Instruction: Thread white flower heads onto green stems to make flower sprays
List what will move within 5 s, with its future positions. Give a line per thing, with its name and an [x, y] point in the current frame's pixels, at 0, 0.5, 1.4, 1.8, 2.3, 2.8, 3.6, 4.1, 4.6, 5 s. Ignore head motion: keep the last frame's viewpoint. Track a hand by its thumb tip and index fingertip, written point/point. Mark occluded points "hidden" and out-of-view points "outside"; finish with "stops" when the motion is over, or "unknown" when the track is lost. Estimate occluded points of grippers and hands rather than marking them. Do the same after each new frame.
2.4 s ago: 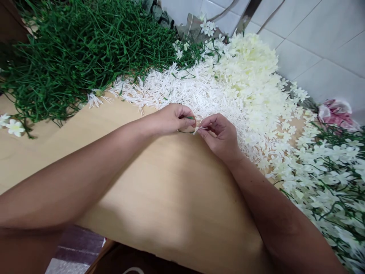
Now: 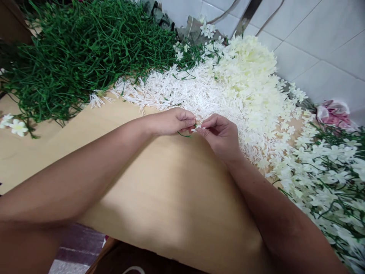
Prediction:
forked green stem: [184, 135] [185, 138] [187, 141] [188, 137] [189, 136] [193, 133] [196, 115] [188, 128] [182, 159] [170, 149]
white flower head: [197, 128] [196, 132] [195, 134] [200, 128] [200, 129] [200, 128] [207, 122] [206, 137] [195, 165] [187, 158]
left hand: [201, 126]/[195, 132] [196, 130]/[193, 136] [189, 135]/[189, 139] [203, 125]/[194, 133] [207, 125]/[196, 134] [200, 124]/[194, 132] [197, 109]/[195, 116] [206, 109]/[194, 117] [194, 159]/[177, 160] [183, 113]/[175, 119]
right hand: [196, 128]/[204, 130] [193, 132]/[200, 133] [190, 133]/[198, 133] [199, 129]/[202, 126] [201, 129]/[204, 127] [198, 130]/[204, 128] [213, 118]/[210, 118] unknown

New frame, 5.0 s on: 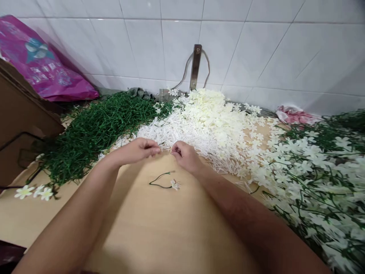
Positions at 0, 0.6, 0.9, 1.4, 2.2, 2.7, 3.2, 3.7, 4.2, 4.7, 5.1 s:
forked green stem: [160, 181] [160, 181] [160, 181] [160, 181] [160, 181] [160, 181] [160, 181] [160, 181] [164, 192] [164, 158] [167, 150]
white flower head: [175, 186] [175, 186] [175, 186] [175, 186] [175, 186] [175, 186] [175, 186] [175, 186] [174, 193] [170, 163] [170, 150]
white flower head: hidden hidden [172, 112] [176, 123] [180, 134] [181, 137] [183, 132] [185, 134] [173, 152] [168, 151] [175, 147]
left hand: [164, 151]/[161, 156] [179, 113]/[180, 112] [174, 114]/[173, 113] [177, 121]/[174, 121] [180, 132]/[179, 131] [179, 131]/[179, 130] [183, 131]/[182, 133] [178, 142]/[176, 144] [173, 179]/[171, 181] [167, 159]/[166, 158] [173, 149]/[170, 149]
right hand: [175, 152]/[174, 153] [173, 151]/[173, 152] [176, 146]/[177, 147] [177, 139]/[182, 139] [180, 134]/[185, 134] [182, 134]/[186, 134] [182, 132]/[187, 128] [182, 131]/[189, 133] [172, 153]/[177, 151] [166, 150]/[173, 149] [175, 146]/[179, 146]

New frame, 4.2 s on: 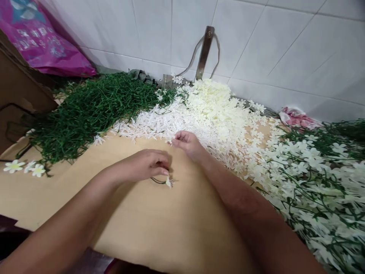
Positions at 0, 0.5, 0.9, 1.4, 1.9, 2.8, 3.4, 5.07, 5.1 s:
forked green stem: [159, 180] [162, 147] [165, 138] [165, 147] [165, 150] [164, 151] [165, 151] [168, 134] [168, 134]
white flower head: [169, 182] [167, 152] [169, 139] [173, 151] [173, 154] [173, 155] [174, 153] [179, 141] [179, 141]
white flower head: [171, 142] [166, 140] [174, 136] [174, 136] [170, 140] [167, 142] [171, 142] [178, 128] [177, 128]
left hand: [170, 168]/[167, 171] [164, 148]/[163, 147] [172, 138]/[168, 138] [172, 139]/[170, 140] [171, 140]/[167, 144] [172, 142]/[166, 146] [174, 140]/[168, 149] [166, 131]/[166, 139] [166, 131]/[167, 139]
right hand: [171, 142]/[175, 141] [165, 139]/[171, 138] [174, 135]/[177, 136] [172, 137]/[177, 139] [167, 142]/[175, 142] [166, 144]/[174, 143] [169, 143]/[174, 142] [177, 128]/[180, 124] [176, 128]/[180, 125]

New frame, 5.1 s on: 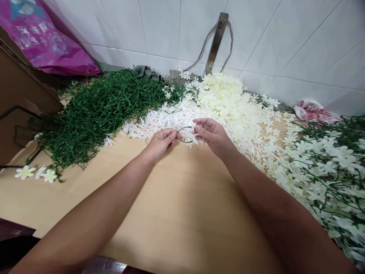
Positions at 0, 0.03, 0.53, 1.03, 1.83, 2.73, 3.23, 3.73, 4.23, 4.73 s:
forked green stem: [184, 134] [184, 134] [196, 124] hidden hidden hidden hidden hidden hidden hidden
white flower head: [196, 142] [196, 142] [211, 127] hidden hidden hidden hidden hidden hidden hidden
white flower head: [194, 127] [193, 128] [211, 120] hidden hidden hidden hidden hidden hidden hidden
white flower head: hidden hidden hidden hidden hidden [175, 132] [176, 134] [176, 130] [175, 129] [170, 127]
left hand: [182, 131]/[180, 139] [182, 131]/[181, 139] [182, 129]/[182, 140] [184, 138]/[185, 147] [185, 141]/[187, 149] [180, 129]/[174, 132] [183, 131]/[174, 134] [180, 128]/[174, 131] [179, 127]/[172, 129] [177, 129]/[168, 126]
right hand: [195, 127]/[195, 123] [194, 128]/[195, 124] [214, 120]/[216, 119] unknown

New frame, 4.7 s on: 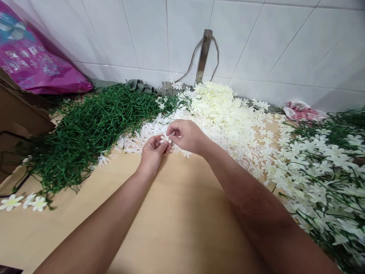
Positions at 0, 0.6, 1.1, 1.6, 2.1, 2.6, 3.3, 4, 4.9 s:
white flower head: [165, 139] [168, 141] [169, 143] [169, 141] [165, 142] [165, 142] [166, 143] [172, 135] hidden
left hand: [173, 141]/[164, 139] [176, 141]/[167, 139] [175, 145]/[168, 139] [168, 141]/[165, 139] [169, 142]/[163, 142] [167, 142]/[164, 143] [168, 143]/[165, 144] [167, 142]/[165, 143] [176, 144]/[174, 144]
right hand: [173, 136]/[168, 137] [173, 141]/[171, 139] [174, 142]/[172, 140] [171, 140]/[172, 137] [165, 144]/[166, 138] [163, 144]/[167, 139] [165, 143]/[167, 141] [169, 135]/[173, 134] [175, 121]/[175, 121]

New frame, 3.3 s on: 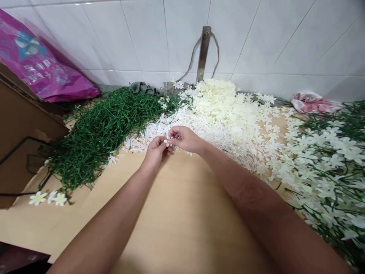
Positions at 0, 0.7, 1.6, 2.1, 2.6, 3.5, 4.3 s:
white flower head: [168, 142] [174, 133] hidden hidden hidden [181, 134] [185, 144]
forked green stem: hidden hidden hidden hidden hidden [168, 142] [181, 152]
left hand: [171, 141]/[167, 142] [170, 140]/[167, 141] [178, 143]/[177, 143] [178, 143]/[177, 143] [177, 140]/[176, 138] [166, 135]/[167, 142] [185, 146]/[182, 154]
right hand: [168, 141]/[170, 140] [172, 134]/[175, 132] [177, 120]/[177, 120] [178, 119]/[178, 120] [177, 121]/[179, 121] [179, 135]/[182, 132] [185, 145]/[186, 145]

